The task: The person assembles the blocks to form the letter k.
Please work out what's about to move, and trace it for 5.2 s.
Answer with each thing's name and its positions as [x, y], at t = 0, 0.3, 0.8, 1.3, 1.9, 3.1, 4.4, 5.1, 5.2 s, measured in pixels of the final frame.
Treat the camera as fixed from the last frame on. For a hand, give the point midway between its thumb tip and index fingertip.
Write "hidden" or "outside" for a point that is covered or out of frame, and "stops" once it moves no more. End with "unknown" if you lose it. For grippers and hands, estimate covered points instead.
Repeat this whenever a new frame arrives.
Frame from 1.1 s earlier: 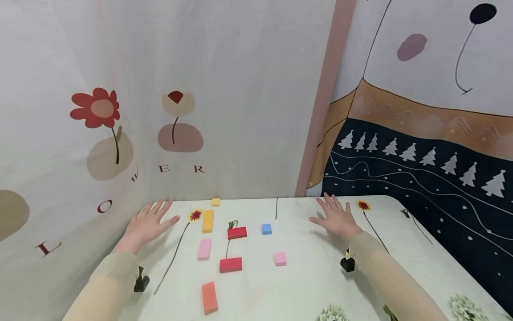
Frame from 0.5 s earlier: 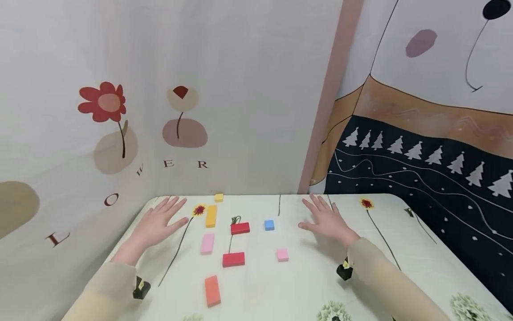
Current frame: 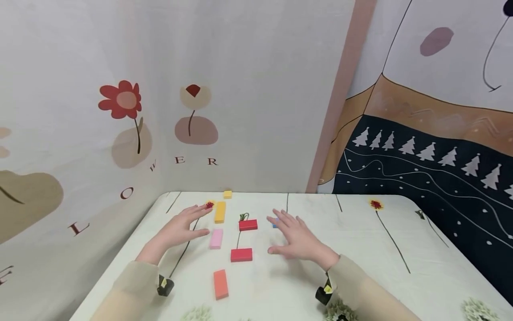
orange rectangular block: [220, 284] [220, 284] [220, 284] [220, 284] [220, 283] [216, 276] [213, 262] stops
left hand: [202, 221] [207, 228] [208, 237] stops
right hand: [261, 234] [239, 252] [221, 280] [216, 289] [216, 288] [209, 283] [205, 270] [203, 268] [199, 268]

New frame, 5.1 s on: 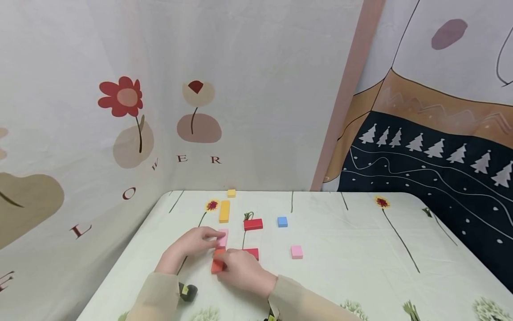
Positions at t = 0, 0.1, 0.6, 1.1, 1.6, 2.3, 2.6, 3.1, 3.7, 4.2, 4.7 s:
right hand: [209, 270] [205, 270] [205, 272] [205, 268] [204, 267] [220, 236] [226, 216] [225, 209] [221, 211] [217, 211] [217, 215]

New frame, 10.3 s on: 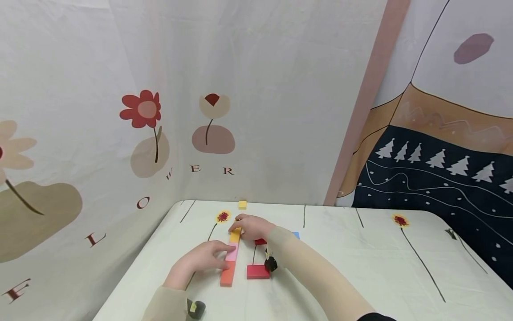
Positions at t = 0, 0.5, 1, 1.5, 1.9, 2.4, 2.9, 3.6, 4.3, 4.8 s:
right hand: [228, 235] [228, 235] [231, 229] [233, 219] [239, 210] [243, 207] [241, 206] [237, 207] stops

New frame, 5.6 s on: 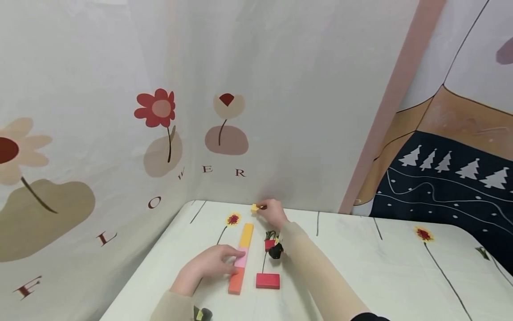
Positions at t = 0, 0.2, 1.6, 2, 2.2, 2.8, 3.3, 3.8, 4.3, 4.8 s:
small yellow square block: [256, 208] [257, 207] [257, 211] [256, 213] [255, 215] [250, 219] stops
right hand: [249, 210] [250, 210] [250, 212] [248, 215] [247, 217] [243, 220] stops

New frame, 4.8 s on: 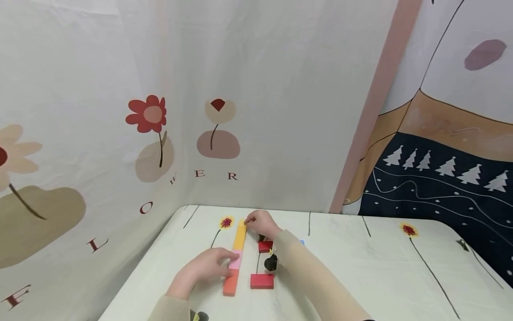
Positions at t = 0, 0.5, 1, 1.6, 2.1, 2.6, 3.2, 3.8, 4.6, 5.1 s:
red rectangular block: [262, 281] [262, 281] [262, 281] [262, 281] [262, 280] [262, 281] [262, 281] [262, 278] [261, 268] [260, 264]
right hand: [237, 225] [246, 224] [247, 239] [251, 268] [253, 278] [253, 281] [252, 282] [251, 280] [251, 271] [250, 267]

